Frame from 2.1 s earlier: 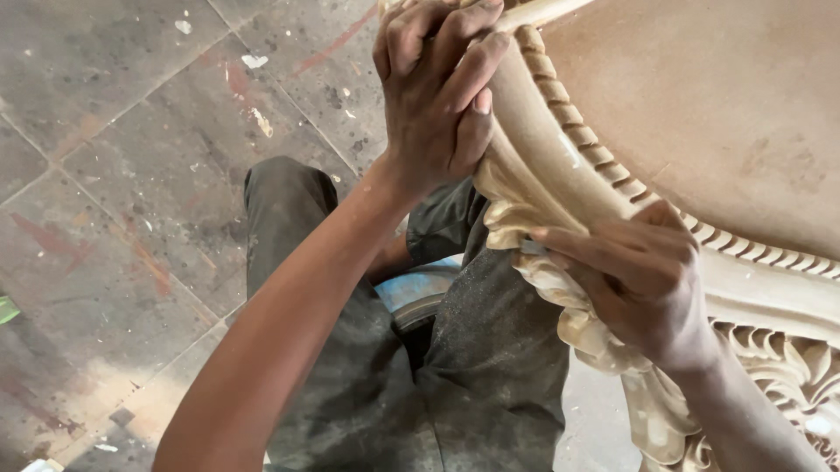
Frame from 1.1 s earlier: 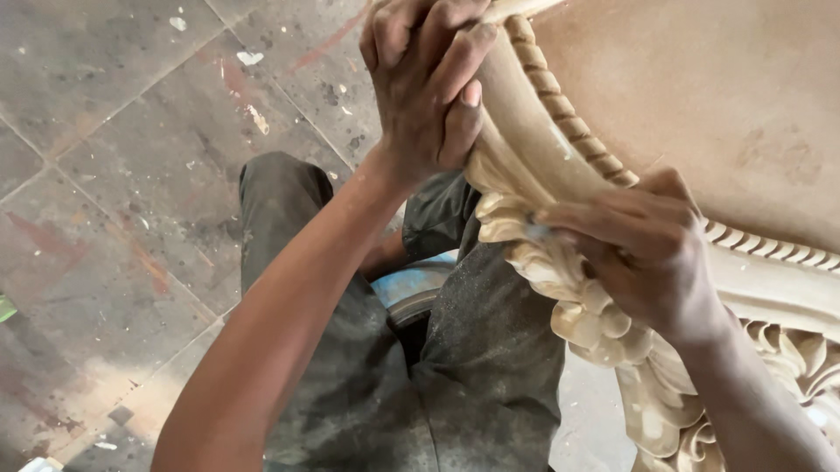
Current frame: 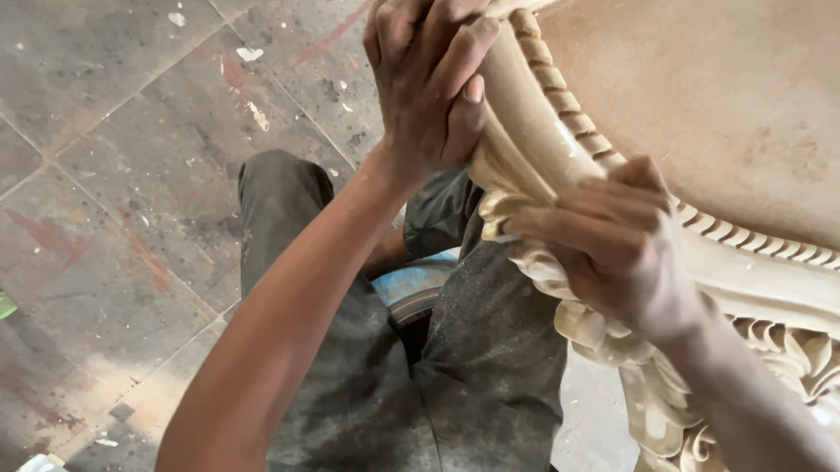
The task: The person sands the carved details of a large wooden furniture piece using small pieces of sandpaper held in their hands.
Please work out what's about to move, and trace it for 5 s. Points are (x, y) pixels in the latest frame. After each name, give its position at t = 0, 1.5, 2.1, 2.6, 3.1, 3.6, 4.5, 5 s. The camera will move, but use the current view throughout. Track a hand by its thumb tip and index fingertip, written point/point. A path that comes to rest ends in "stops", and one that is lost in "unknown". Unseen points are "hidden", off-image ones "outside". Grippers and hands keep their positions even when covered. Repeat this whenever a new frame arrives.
small folded piece of sandpaper: (505, 229) (509, 203) (557, 207) (499, 168) (519, 193) (495, 147) (499, 135) (467, 127)
left hand: (480, 72)/(496, 25) (475, 68)/(488, 35) (476, 74)/(488, 31) (472, 92)/(497, 36) (471, 83)/(493, 36) (465, 73)/(492, 27) (470, 69)/(488, 22) (448, 59)/outside
right hand: (523, 240)/(527, 233) (533, 214)/(529, 214) (562, 221)/(548, 225) (529, 204)/(497, 181) (537, 211)/(504, 182) (500, 179)/(482, 150) (505, 151)/(508, 137) (474, 152)/(471, 132)

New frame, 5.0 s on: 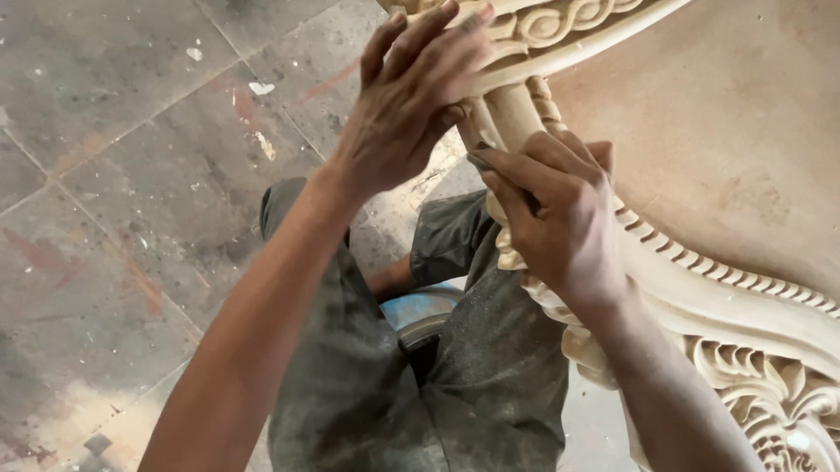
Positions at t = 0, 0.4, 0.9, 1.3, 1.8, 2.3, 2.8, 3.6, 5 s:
small folded piece of sandpaper: (482, 156) (482, 118) (500, 152) (493, 142) (488, 102) (509, 156) (507, 180) (524, 196) (523, 192)
left hand: (467, 97)/(492, 41) (470, 121)/(485, 57) (474, 113)/(483, 50) (480, 112)/(486, 45) (474, 121)/(491, 53) (475, 118)/(483, 57) (469, 111)/(477, 52) (464, 109)/(472, 45) (463, 99)/(465, 43)
right hand: (486, 178)/(485, 160) (493, 125)/(489, 130) (506, 151)/(504, 157) (496, 151)/(494, 144) (506, 106)/(494, 101) (526, 145)/(518, 142) (516, 183)/(501, 176) (529, 212)/(522, 202) (525, 223)/(525, 211)

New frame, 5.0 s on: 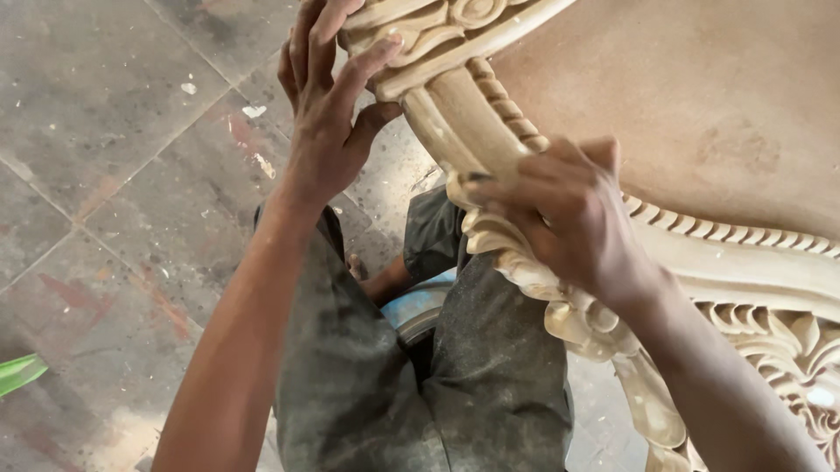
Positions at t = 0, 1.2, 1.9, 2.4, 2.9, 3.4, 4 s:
small folded piece of sandpaper: (478, 184) (510, 223) (511, 299) (527, 310) (581, 319) (528, 332) (559, 328)
left hand: (405, 103)/(394, 49) (488, 244)/(499, 219) (517, 331)/(534, 310) (525, 356)/(541, 337) (565, 327)/(575, 319) (510, 335)/(520, 332) (549, 337)/(554, 334)
right hand: (484, 214)/(484, 201) (709, 69)/(717, 53) (675, 83)/(686, 67) (667, 79)/(681, 84) (671, 82)/(682, 91) (672, 91)/(684, 93) (651, 92)/(677, 81)

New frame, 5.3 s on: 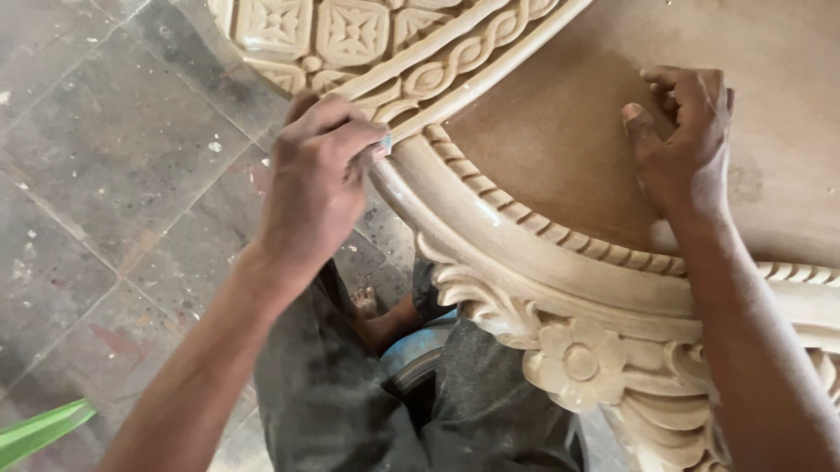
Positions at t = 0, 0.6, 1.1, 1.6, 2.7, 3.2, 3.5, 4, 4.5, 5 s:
small folded piece of sandpaper: (383, 143) (406, 125) (413, 127) (419, 128) (384, 99) hidden hidden hidden hidden hidden
left hand: (381, 136)/(384, 131) (385, 127)/(403, 115) (372, 135)/(392, 145) (407, 130)/(424, 119) (371, 94)/(374, 86) (408, 136)/(435, 130) (405, 120)/(418, 119) (413, 157)/(440, 162) (421, 149)/(442, 158) (477, 229)/(501, 232)
right hand: (634, 115)/(649, 85) (627, 113)/(644, 85) (624, 117)/(641, 87) (623, 120)/(639, 86) (623, 117)/(637, 88) (618, 117)/(636, 88) (619, 115)/(638, 83) (618, 118)/(643, 82) (618, 124)/(644, 81) (614, 117)/(639, 76)

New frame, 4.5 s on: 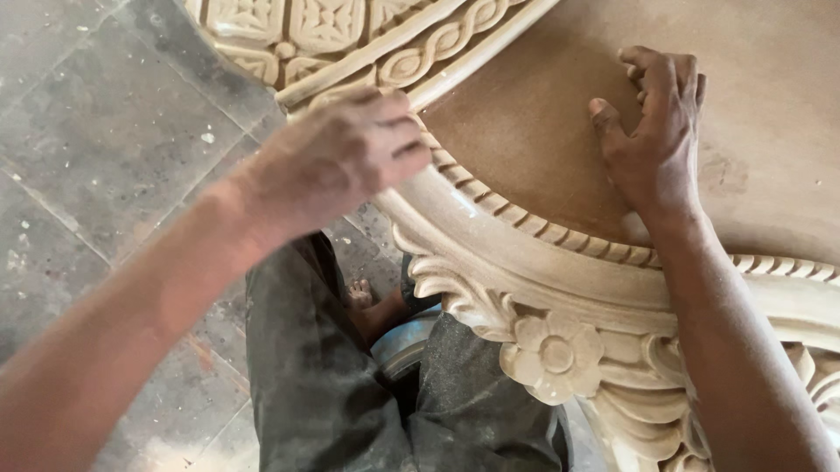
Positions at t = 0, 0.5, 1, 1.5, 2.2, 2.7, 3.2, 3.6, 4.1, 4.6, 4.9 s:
small folded piece of sandpaper: hidden hidden (453, 196) (424, 179) (381, 156) (391, 127) (401, 98) (384, 119) (427, 146) (486, 183) (500, 180)
left hand: (393, 139)/(414, 147) (451, 220)/(475, 222) (487, 236)/(501, 240) (322, 139)/(345, 134) (359, 147)/(380, 153) (377, 132)/(398, 116) (403, 91)/(404, 87) (389, 92)/(403, 100) (389, 56)/(360, 82) (470, 179)/(474, 181) (496, 185)/(486, 175)
right hand: (601, 111)/(625, 66) (596, 104)/(620, 60) (598, 110)/(618, 70) (597, 109)/(613, 72) (594, 110)/(607, 76) (590, 113)/(602, 74) (586, 114)/(604, 66) (584, 114)/(602, 69) (589, 113)/(606, 75) (512, 206)/(482, 179) (507, 192)/(508, 176)

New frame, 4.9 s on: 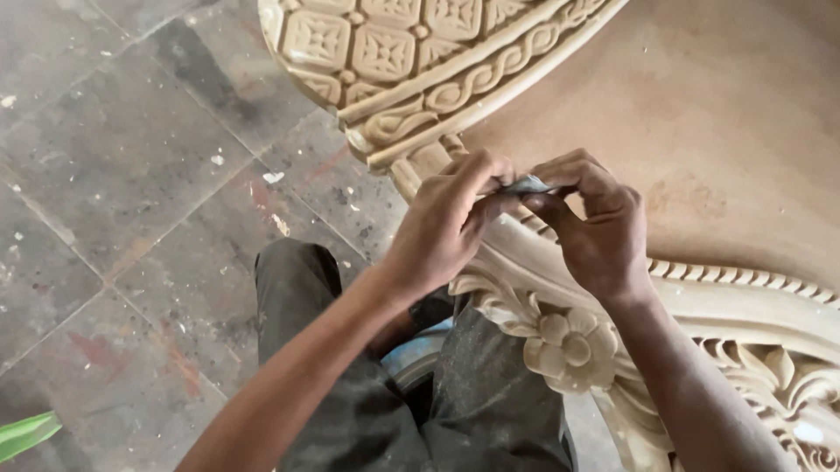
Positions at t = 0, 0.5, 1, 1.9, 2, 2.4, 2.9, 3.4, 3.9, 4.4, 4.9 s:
small folded piece of sandpaper: (525, 186) (539, 165) (501, 169) (553, 218) (649, 265) (518, 215) (621, 273) (815, 304) outside outside outside
left hand: (523, 189)/(516, 180) (479, 161)/(519, 149) (439, 86)/(458, 59) (463, 123)/(453, 68) (438, 99)/(445, 75) (444, 107)/(461, 86) (523, 109)/(497, 89) (580, 237)/(560, 221) (699, 315)/(699, 284) (797, 323)/(783, 300) (770, 310)/(786, 298)
right hand: (528, 198)/(531, 184) (535, 172)/(533, 141) (492, 165)/(509, 168) (537, 219)/(561, 222) (636, 263)/(654, 256) (522, 220)/(540, 223) (633, 290)/(636, 276) (811, 304)/(829, 309) outside outside outside

